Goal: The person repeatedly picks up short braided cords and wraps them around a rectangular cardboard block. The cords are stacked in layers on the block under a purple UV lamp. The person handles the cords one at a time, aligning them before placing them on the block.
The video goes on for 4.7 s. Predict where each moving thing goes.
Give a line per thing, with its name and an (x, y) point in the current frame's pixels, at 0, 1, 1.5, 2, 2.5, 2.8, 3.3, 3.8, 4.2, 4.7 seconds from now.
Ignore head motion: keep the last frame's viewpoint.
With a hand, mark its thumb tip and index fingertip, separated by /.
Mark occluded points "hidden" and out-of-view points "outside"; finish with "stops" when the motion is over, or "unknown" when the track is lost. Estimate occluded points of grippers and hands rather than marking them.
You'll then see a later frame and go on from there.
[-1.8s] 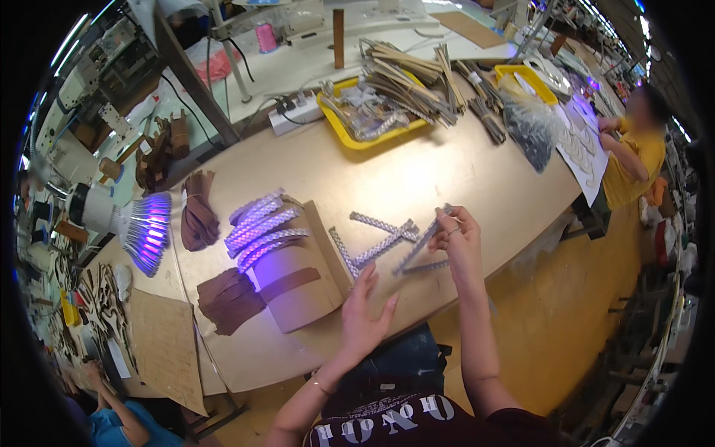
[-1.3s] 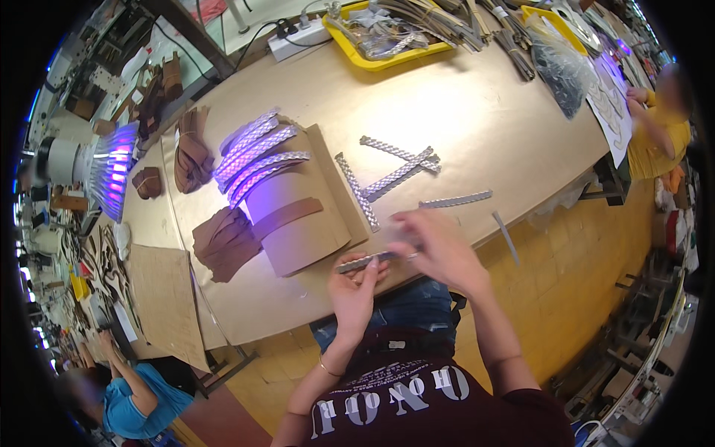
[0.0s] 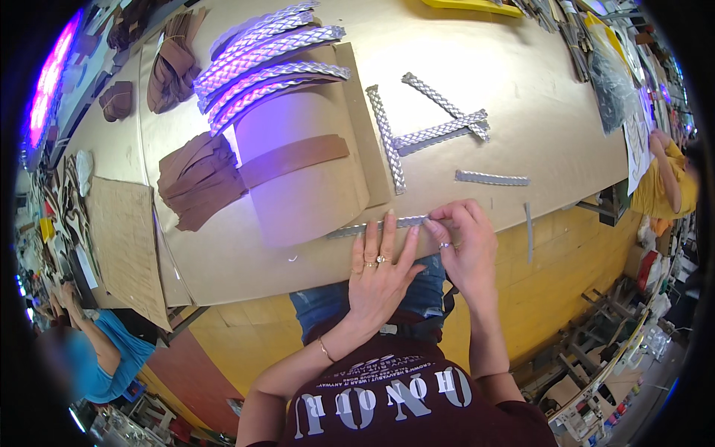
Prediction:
left hand: (417, 267)/(414, 227) (413, 255)/(410, 230) (408, 272)/(397, 228) (401, 263)/(402, 222) (420, 282)/(386, 224) (419, 279)/(384, 223) (419, 272)/(401, 222) (417, 274)/(399, 222) (414, 272)/(401, 222) (379, 283)/(343, 239)
right hand: (431, 221)/(437, 216) (411, 248)/(417, 243) (414, 226)/(424, 224) (375, 274)/(372, 267) (419, 220)/(430, 210) (418, 223)/(424, 214) (427, 217)/(443, 189) (429, 216)/(444, 204) (438, 221)/(443, 206) (439, 237)/(430, 211)

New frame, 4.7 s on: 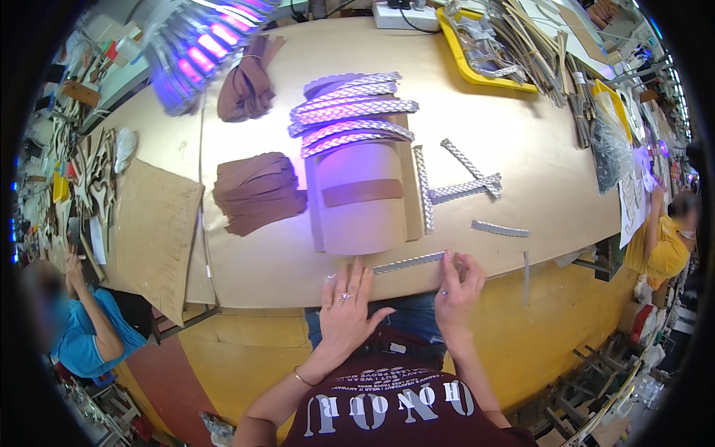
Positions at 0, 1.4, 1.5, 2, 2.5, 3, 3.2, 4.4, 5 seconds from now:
silver braided cord: (400, 264) (404, 200) (390, 189) (378, 195) (374, 195) (379, 194) (384, 195) (363, 187) (363, 190)
left hand: (394, 311)/(370, 268) (355, 234)/(342, 209) (363, 234)/(349, 207) (375, 243)/(356, 212) (377, 246)/(359, 211) (376, 244)/(353, 205) (374, 243)/(351, 202) (369, 245)/(345, 193) (377, 247)/(344, 190)
right hand: (450, 276)/(447, 252) (419, 210)/(419, 192) (396, 192)/(402, 168) (373, 194)/(387, 168) (370, 192)/(385, 171) (368, 193)/(380, 169) (381, 196)/(395, 178) (392, 179)/(412, 187) (394, 185)/(404, 197)

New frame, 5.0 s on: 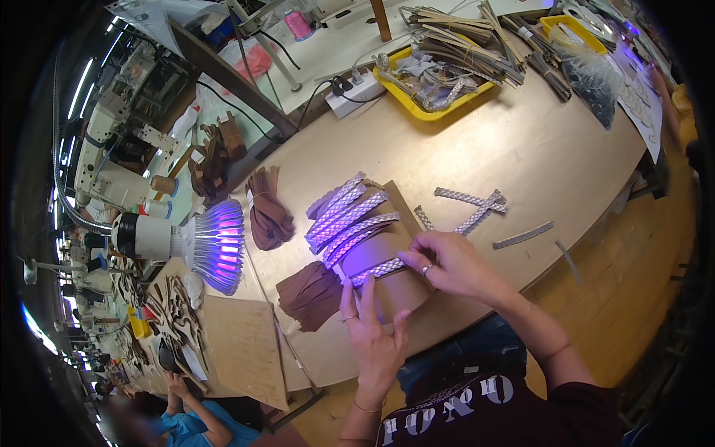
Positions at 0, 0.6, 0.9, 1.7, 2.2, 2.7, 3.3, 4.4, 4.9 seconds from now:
silver braided cord: (426, 220) (426, 220) (426, 220) (426, 220) (426, 220) (426, 220) (432, 235) (402, 294) (362, 282)
brown leather strip: hidden hidden hidden hidden hidden (338, 333) (383, 279) stops
left hand: (411, 307)/(368, 276) (419, 310)/(369, 280) (421, 306)/(366, 281) (354, 293)/(343, 286) (342, 324)/(338, 321) (346, 336)/(341, 328) (336, 321)/(320, 313) (380, 307)/(380, 277) (337, 294)/(338, 268)
right hand: (402, 256)/(419, 257) (406, 265)/(416, 266) (399, 261)/(408, 267) (373, 333)/(393, 326) (355, 333)/(350, 315) (344, 342)/(342, 323) (452, 258)/(455, 244) (447, 319)/(440, 281) (414, 318)/(404, 289)

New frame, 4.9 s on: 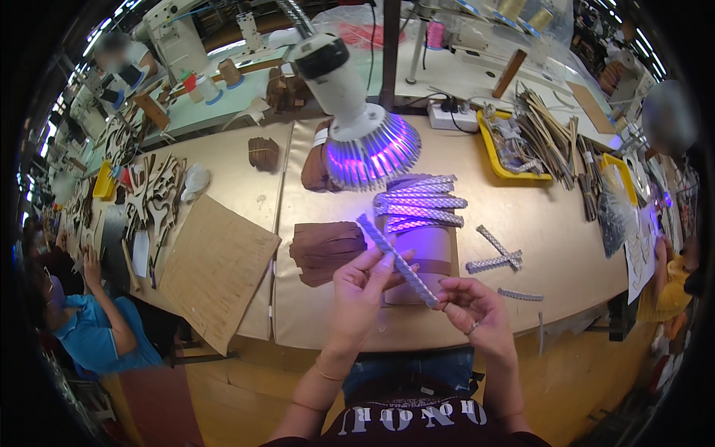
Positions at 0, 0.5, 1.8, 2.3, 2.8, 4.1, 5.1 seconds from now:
silver braided cord: (398, 261) (425, 260) (456, 274) (432, 277) (432, 278) (432, 273) (423, 269)
left hand: (389, 257)/(395, 236) (397, 249)/(404, 230) (411, 273)/(412, 243) (398, 278)/(395, 263) (403, 278)/(395, 265) (397, 278)/(389, 259) (406, 299)/(410, 277)
right hand: (444, 307)/(442, 281) (464, 291)/(462, 276) (498, 255)/(496, 244) (435, 279)/(434, 268) (421, 274)/(431, 250) (416, 269)/(437, 240) (428, 262)/(451, 267)

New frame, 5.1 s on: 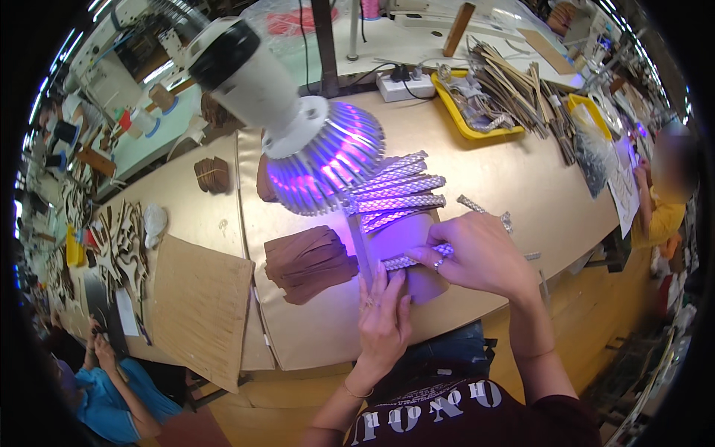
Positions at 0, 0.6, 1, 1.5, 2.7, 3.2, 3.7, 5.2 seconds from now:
silver braided cord: (411, 259) (398, 256) (397, 257) (397, 257) (407, 259) (389, 258) (387, 257) (397, 259)
left hand: (401, 294)/(399, 272) (393, 292)/(391, 268) (393, 292)/(392, 267) (394, 290)/(393, 264) (397, 299)/(392, 273) (412, 309)/(400, 276) (424, 299)/(408, 263) (436, 311)/(406, 265)
right hand: (417, 255)/(442, 253) (415, 244)/(430, 243) (418, 243)/(434, 245) (417, 243)/(430, 243) (424, 242)/(436, 242) (411, 251)/(424, 259) (416, 251)/(432, 262) (432, 260)/(436, 264)

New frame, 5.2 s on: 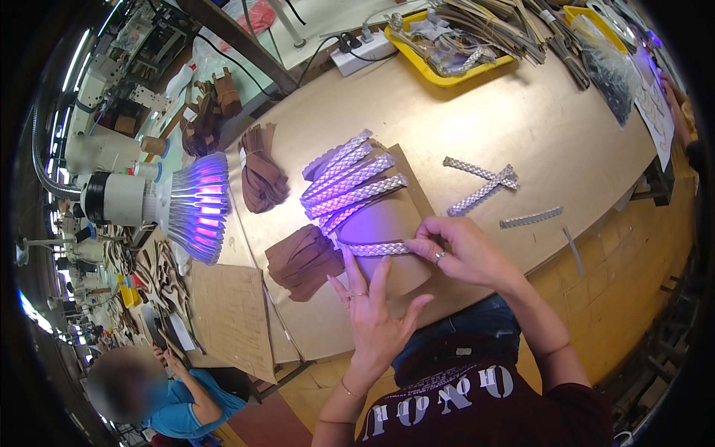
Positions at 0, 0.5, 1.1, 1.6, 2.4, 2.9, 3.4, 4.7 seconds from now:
silver braided cord: (374, 249) (378, 245) (393, 272) (355, 164) hidden hidden hidden hidden
brown leather strip: hidden hidden hidden hidden hidden (270, 324) (400, 337) (383, 239)
left hand: (429, 297)/(385, 255) (434, 285)/(386, 251) (399, 290)/(358, 265) (345, 289)/(328, 279) (338, 262)/(334, 259) (244, 337)/(251, 325) (358, 340)/(394, 320) (344, 256)/(345, 248)
right hand: (410, 246)/(423, 246) (409, 238)/(419, 236) (419, 262)/(424, 251) (400, 149)/(409, 150) (379, 316)/(377, 304) (330, 318)/(317, 290) (408, 345)/(393, 326) (481, 204)/(480, 195)

